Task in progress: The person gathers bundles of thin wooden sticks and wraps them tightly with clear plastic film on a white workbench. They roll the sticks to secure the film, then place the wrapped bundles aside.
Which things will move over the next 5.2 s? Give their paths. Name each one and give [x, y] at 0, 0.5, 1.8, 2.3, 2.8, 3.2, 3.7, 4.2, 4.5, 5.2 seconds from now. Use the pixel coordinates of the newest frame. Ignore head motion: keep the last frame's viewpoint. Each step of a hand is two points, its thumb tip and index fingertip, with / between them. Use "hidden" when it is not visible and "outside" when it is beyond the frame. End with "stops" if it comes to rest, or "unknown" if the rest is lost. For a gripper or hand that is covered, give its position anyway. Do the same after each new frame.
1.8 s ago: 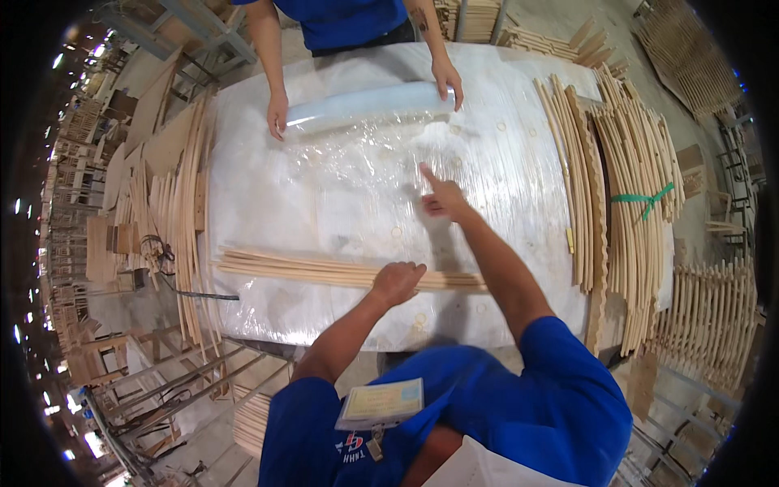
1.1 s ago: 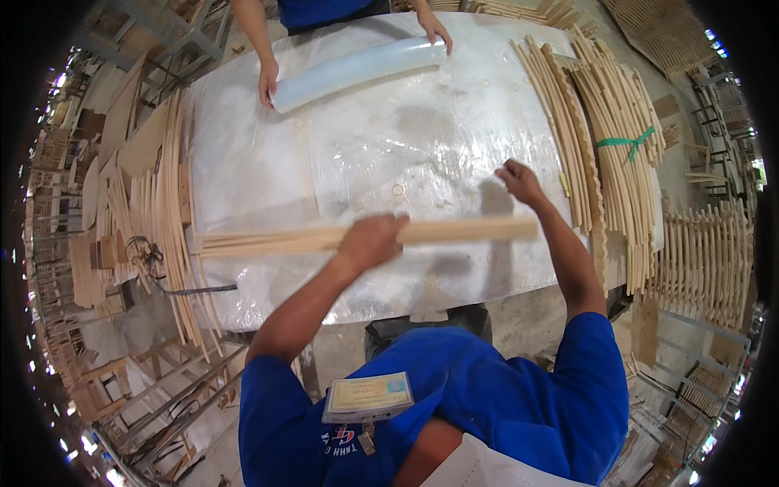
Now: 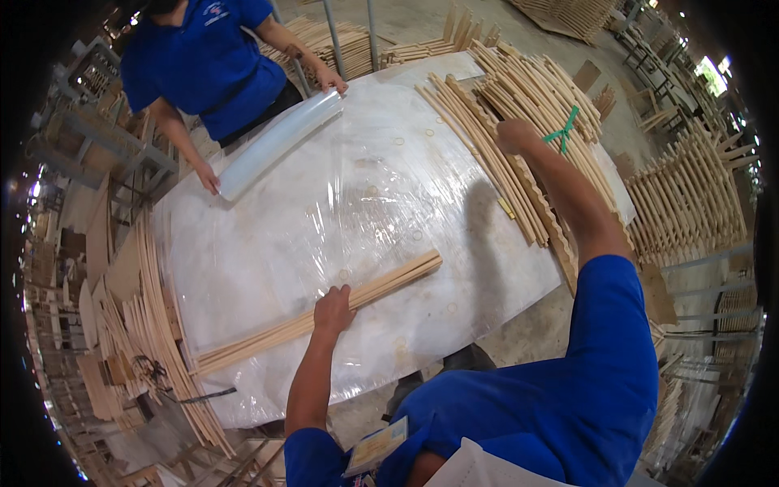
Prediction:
bundle of thin wooden sticks: [326, 315] [322, 311] [341, 327] [356, 287] [349, 288] [336, 289] [332, 302] [331, 296] [331, 297] [350, 292]
clear plastic film sheet: [359, 195] [334, 204] [345, 213] [360, 203] [358, 197] [347, 199] [342, 224] [346, 225] [349, 224] [352, 207]
left hand: [354, 309]/[347, 291] [351, 311]/[343, 294] [368, 330]/[364, 307] [379, 287]/[375, 266] [380, 290]/[378, 267] [378, 284]/[381, 274] [403, 286]/[387, 282] [385, 284]/[372, 282] [357, 277]/[354, 275] [409, 271]/[393, 258]
right hand: [490, 144]/[503, 141] [415, 215]/[424, 213] [459, 242]/[468, 249] [472, 238]/[473, 249] [456, 243]/[451, 223] [435, 241]/[425, 221] [437, 242]/[429, 229] [435, 236]/[430, 218] [432, 248]/[431, 230] [430, 259]/[434, 236]

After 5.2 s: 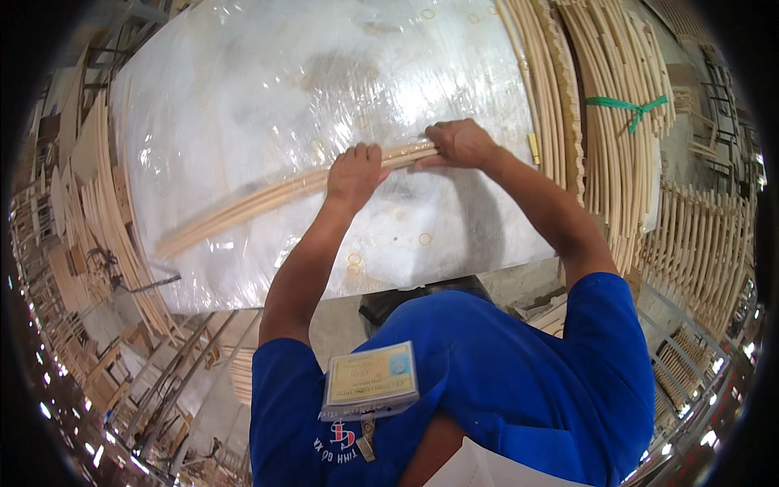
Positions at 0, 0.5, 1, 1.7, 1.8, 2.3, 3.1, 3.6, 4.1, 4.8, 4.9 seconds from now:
bundle of thin wooden sticks: [310, 184] [323, 192] [315, 198] [322, 211] [326, 201] [321, 186] [322, 223] [326, 199] [317, 179] [316, 226] [320, 224]
clear plastic film sheet: [335, 79] [335, 72] [330, 91] [333, 104] [338, 92] [332, 57] [327, 115] [345, 73] [334, 73] [314, 80] [314, 76]
left hand: [388, 171]/[373, 151] [389, 179]/[370, 160] [392, 188]/[373, 165] [395, 194]/[373, 174] [393, 191]/[372, 173] [387, 173]/[358, 154] [405, 200]/[366, 186] [386, 177]/[355, 167] [379, 160]/[349, 151] [401, 209]/[370, 190] [406, 207]/[374, 187]
right hand: [418, 167]/[432, 140] [395, 177]/[412, 152] [406, 187]/[412, 156] [413, 189]/[424, 160] [413, 182]/[426, 157] [396, 144]/[408, 140] [419, 160]/[429, 160] [410, 136]/[420, 136] [403, 126]/[409, 128] [421, 165]/[429, 165] [416, 159]/[425, 155]

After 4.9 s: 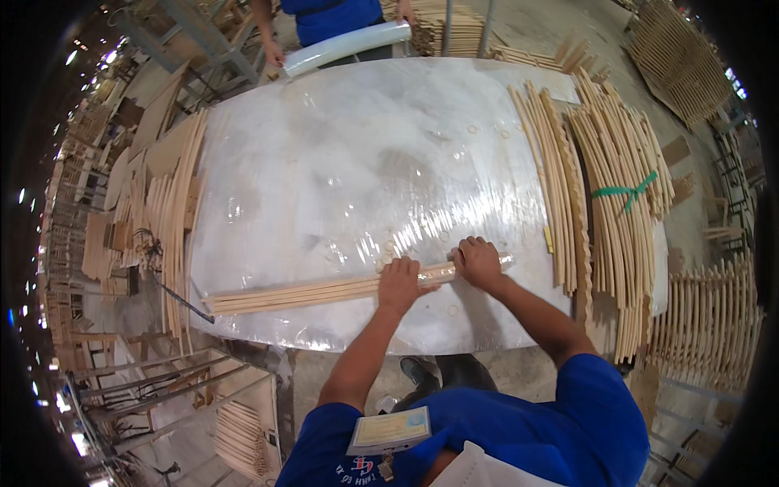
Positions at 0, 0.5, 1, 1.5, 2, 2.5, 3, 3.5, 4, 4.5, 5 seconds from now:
bundle of thin wooden sticks: [363, 286] [360, 277] [358, 261] [358, 289] [360, 289] [359, 290] [346, 281] [349, 223] [350, 232] [344, 272] [344, 276]
clear plastic film sheet: [383, 164] [377, 162] [383, 148] [377, 147] [377, 163] [365, 167] [364, 158] [374, 129] [379, 139] [379, 161] [367, 155]
left hand: [437, 286]/[413, 265] [436, 274]/[415, 253] [432, 267]/[408, 246] [436, 288]/[411, 269] [431, 288]/[409, 270] [435, 287]/[414, 270] [424, 249]/[400, 232] [402, 190]/[384, 182] [415, 233]/[395, 214] [411, 283]/[392, 261] [413, 289]/[393, 265]
right hand: [451, 244]/[458, 243] [454, 245]/[463, 246] [454, 235]/[462, 231] [459, 254]/[469, 256] [421, 156]/[432, 139] [399, 75]/[417, 91] [438, 242]/[435, 216] [427, 212]/[431, 185] [439, 150]/[451, 146] [432, 188]/[449, 188] [416, 192]/[418, 172]

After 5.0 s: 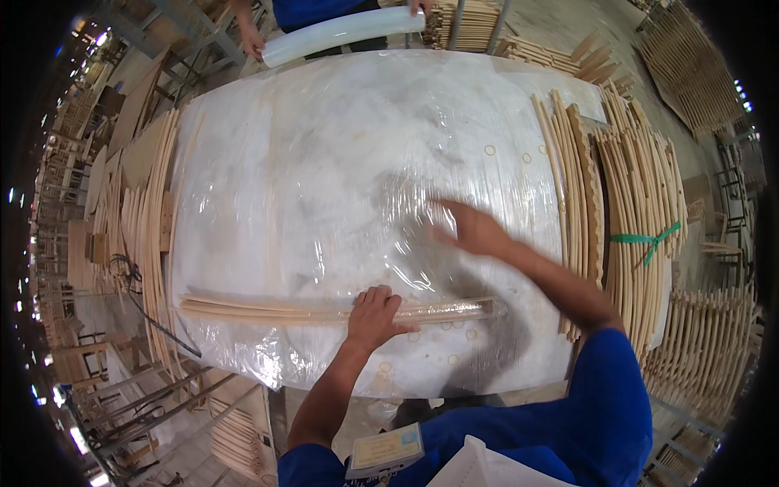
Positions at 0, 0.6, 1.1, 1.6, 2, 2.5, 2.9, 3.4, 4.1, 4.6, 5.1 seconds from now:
bundle of thin wooden sticks: [341, 313] [343, 333] [340, 314] [358, 276] [347, 273] [344, 300] [342, 266] [351, 310] [377, 287] [373, 282] [361, 303]
clear plastic film sheet: [371, 177] [384, 194] [385, 186] [407, 181] [394, 174] [383, 179] [370, 160] [375, 208] [418, 195] [412, 189] [395, 193]
left hand: [417, 330]/[396, 302] [423, 344]/[401, 323] [417, 297]/[395, 294] [419, 283]/[400, 264] [410, 284]/[384, 261] [432, 296]/[405, 264] [431, 274]/[410, 253] [445, 316]/[416, 291] [450, 295]/[430, 272] [455, 285]/[425, 263] [453, 311]/[438, 289]
right hand: [430, 231]/[432, 201] [451, 346]/[456, 319] [457, 204]/[464, 185] [436, 222]/[448, 193] [429, 285]/[451, 265] [441, 304]/[460, 272] [446, 218]/[458, 186] [456, 317]/[472, 291] [474, 219]/[478, 198] [510, 261]/[513, 257] [490, 272]/[497, 280]

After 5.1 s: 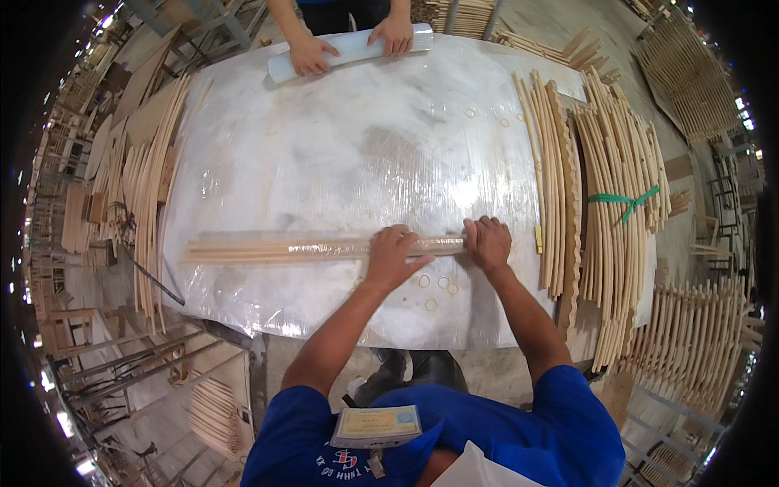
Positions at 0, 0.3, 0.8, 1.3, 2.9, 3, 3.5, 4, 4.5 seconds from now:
bundle of thin wooden sticks: [341, 248] [336, 233] [336, 203] [334, 236] [313, 269] [314, 270] [329, 246] [337, 214] [349, 253]
clear plastic film sheet: [377, 146] [366, 139] [362, 130] [366, 139] [360, 159] [364, 166] [367, 157] [368, 139] [390, 154]
left hand: [430, 258]/[415, 236] [425, 246]/[400, 197] [403, 217]/[374, 191] [386, 248]/[358, 226] [381, 288]/[355, 262] [382, 291]/[357, 265] [377, 248]/[357, 211] [366, 172]/[348, 171] [368, 270]/[340, 241]
right hand: [465, 224]/[473, 233] [471, 210]/[485, 196] [432, 209]/[455, 186] [431, 136]/[445, 136] [415, 240]/[429, 218] [408, 268]/[419, 244] [418, 245]/[431, 217] [393, 232]/[409, 206] [417, 272]/[442, 248]

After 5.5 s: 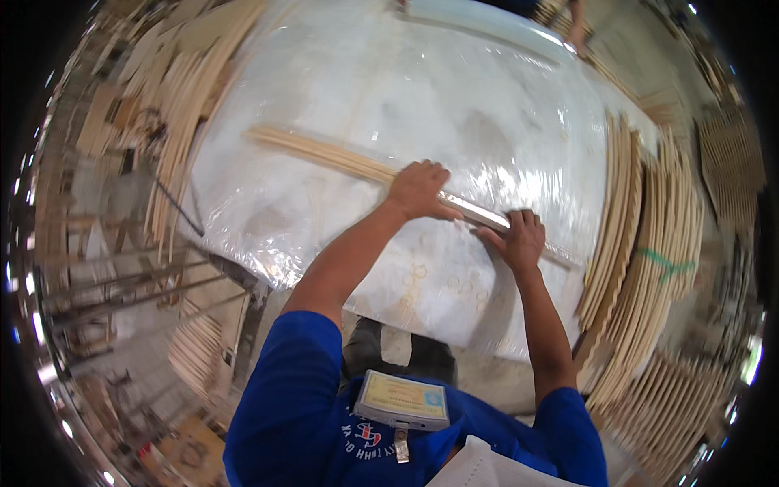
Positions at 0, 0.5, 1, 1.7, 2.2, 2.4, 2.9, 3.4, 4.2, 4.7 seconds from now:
bundle of thin wooden sticks: [428, 196] [434, 239] [455, 205] [433, 184] [415, 215] [425, 196] [460, 154] [425, 239] [443, 181] [437, 218]
clear plastic film sheet: [469, 116] [483, 153] [492, 132] [480, 115] [461, 125] [461, 123] [491, 97] [478, 146] [477, 106] [482, 138]
left hand: [460, 216]/[440, 179] [438, 244]/[417, 219] [446, 222]/[446, 171] [458, 205]/[437, 170] [470, 188]/[454, 159] [473, 192]/[463, 160] [491, 131]/[473, 106] [426, 258]/[410, 217] [455, 203]/[439, 154] [441, 237]/[427, 194]
right hand: [490, 222]/[512, 212] [463, 266]/[493, 253] [498, 190]/[524, 172] [489, 217]/[511, 206] [503, 219]/[531, 201] [528, 186]/[556, 169] [491, 188]/[520, 175] [461, 273]/[495, 257] [525, 164]/[542, 151] [468, 246]/[499, 238]

